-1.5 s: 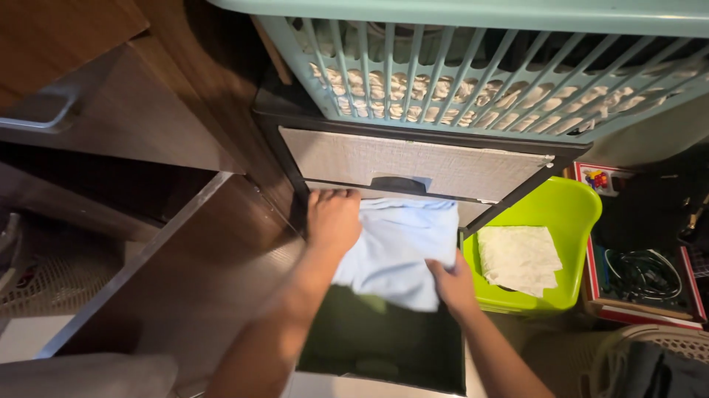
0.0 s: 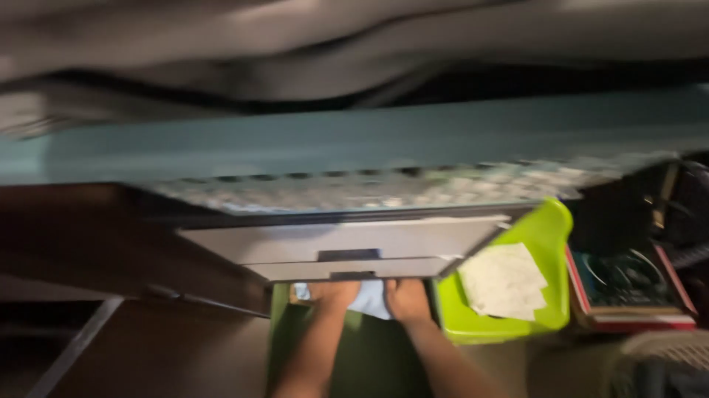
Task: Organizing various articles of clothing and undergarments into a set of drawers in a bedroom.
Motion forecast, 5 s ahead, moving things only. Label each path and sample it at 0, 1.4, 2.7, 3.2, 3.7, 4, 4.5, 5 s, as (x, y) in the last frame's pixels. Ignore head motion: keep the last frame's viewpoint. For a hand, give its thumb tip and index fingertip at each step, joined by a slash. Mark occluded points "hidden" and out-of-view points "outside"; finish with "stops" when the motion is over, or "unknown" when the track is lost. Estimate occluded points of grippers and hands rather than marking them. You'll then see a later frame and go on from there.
light blue folded garment: (366, 298) (355, 286) (355, 286) (355, 286) (355, 286) (355, 286) (355, 286) hidden
dark gray folded shorts: (670, 379) outside outside (351, 370) (352, 351) (349, 355) (355, 348) (355, 302)
green drawer with gray front: (360, 348) (360, 348) (360, 348) (360, 348) (360, 348) (360, 348) (360, 348) (353, 312)
left hand: (357, 255)/(342, 244) outside outside (301, 363)/(291, 342) (328, 354)/(301, 307) (321, 333)/(290, 303) (357, 371)/(334, 315) (362, 290)/(346, 271)
right hand: (386, 273)/(390, 260) outside unknown

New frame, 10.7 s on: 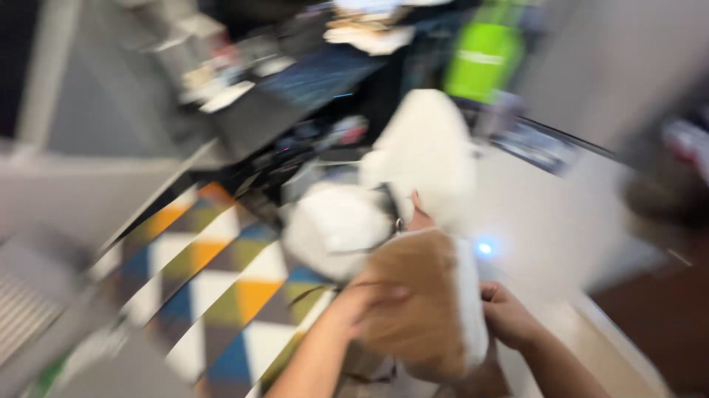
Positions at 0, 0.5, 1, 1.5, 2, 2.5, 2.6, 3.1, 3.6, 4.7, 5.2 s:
folded white cloths with red and blue marks: (468, 304) outside outside outside outside outside outside outside outside outside outside
folded tan underwear: (415, 301) outside outside outside outside outside outside outside outside outside outside
pale pink bra: (421, 219) outside outside outside outside outside outside outside outside outside outside
brown bra: (373, 354) (701, 288) outside outside outside outside outside outside outside outside outside
left hand: (398, 292)/(407, 261) outside outside outside outside outside outside outside outside outside outside
right hand: (464, 297)/(447, 286) outside outside outside outside outside outside outside outside outside outside

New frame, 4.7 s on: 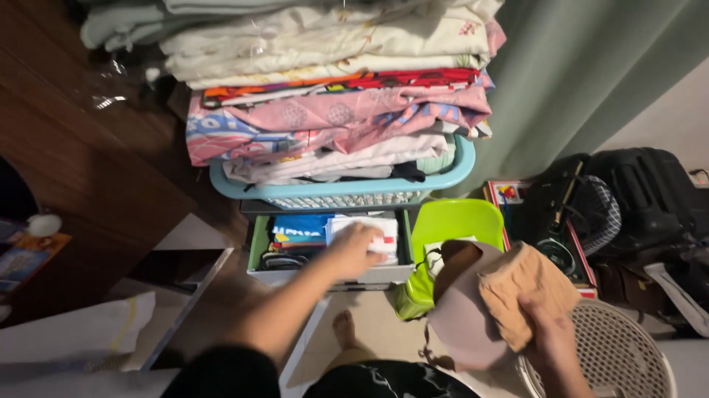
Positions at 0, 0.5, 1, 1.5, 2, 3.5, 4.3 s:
green drawer with gray front: (330, 249) (331, 245) (330, 236) (329, 234) (326, 222) hidden hidden
green drawer with gray front: hidden hidden hidden hidden (344, 294) (354, 288) (351, 337)
folded white cloths with red and blue marks: (366, 238) (363, 224) (363, 224) (363, 224) hidden hidden hidden
folded tan underwear: (527, 292) (535, 294) (530, 299) (497, 277) (506, 330) (439, 316) (399, 341)
pale pink bra: (471, 315) (482, 329) (483, 327) (450, 305) (453, 364) (413, 343) (408, 382)
brown bra: (456, 265) (463, 275) (463, 274) (433, 259) (438, 304) (405, 302) hidden
left hand: (385, 263)/(379, 235) (370, 259)/(359, 218) (352, 252)/(352, 251) (348, 231)/(346, 231) (346, 225)/(341, 220) (355, 302)/(353, 297) (379, 339)/(373, 327)
right hand: (527, 300)/(522, 288) (534, 303)/(530, 292) (531, 304)/(528, 296) (496, 283)/(497, 272) (505, 338)/(505, 329) (434, 321)/(439, 319) (399, 352)/(400, 348)

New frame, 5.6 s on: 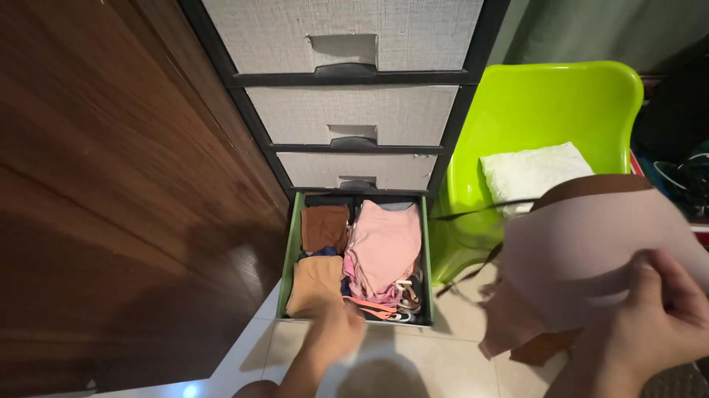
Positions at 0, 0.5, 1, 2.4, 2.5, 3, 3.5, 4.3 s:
green drawer with gray front: (357, 263) (361, 226) (371, 201) hidden hidden hidden hidden hidden
green drawer with gray front: (357, 171) (357, 171) (357, 167) (335, 258) stops
pale pink bra: (593, 260) (588, 252) (583, 248) (473, 301) (464, 299) (549, 339) (484, 356) (417, 380)
brown bra: (593, 188) (580, 184) (580, 180) (413, 278) (419, 274) (393, 333) (261, 367) (487, 293)
left hand: (356, 317)/(349, 314) (363, 236)/(357, 235) (366, 172)/(361, 180) (419, 342)/(418, 286) (431, 337)/(424, 267) (323, 311)/(347, 294) (183, 307)/(172, 314) (449, 171)/(453, 170)
right hand: (634, 261)/(646, 250) (633, 255)/(649, 245) (636, 249)/(650, 241) (531, 278)/(541, 242) (517, 270)/(513, 248) (609, 320)/(593, 311) (496, 334)/(502, 334) (580, 293)/(571, 277)

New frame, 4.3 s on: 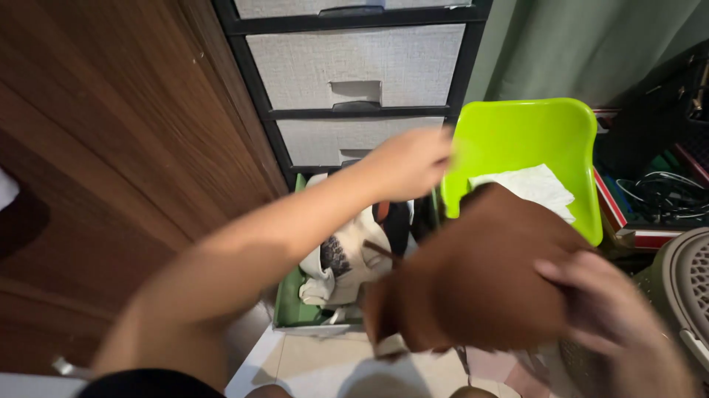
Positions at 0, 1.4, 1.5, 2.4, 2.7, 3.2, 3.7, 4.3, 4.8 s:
brown bra: (482, 276) (391, 237) (394, 242) (385, 272) (392, 253) (392, 273) (397, 271) (382, 269) (385, 271)
cream bra with black lace: (343, 252) (317, 213) (318, 212) (312, 208) (304, 210) stops
left hand: (445, 174)/(448, 174) (343, 257)/(351, 239) (342, 255)/(349, 237) (343, 173)/(368, 175) (324, 170)/(367, 176) (365, 188)/(368, 181) (376, 203)/(377, 198) (383, 180)/(384, 187) (380, 179)/(378, 188)
right hand: (553, 268)/(546, 258) (375, 216)/(366, 175) (378, 216)/(371, 168) (397, 256)/(403, 242) (394, 209)/(391, 207) (378, 182)/(384, 181) (368, 190)/(374, 197) (361, 253)/(375, 204) (377, 212)/(384, 188)

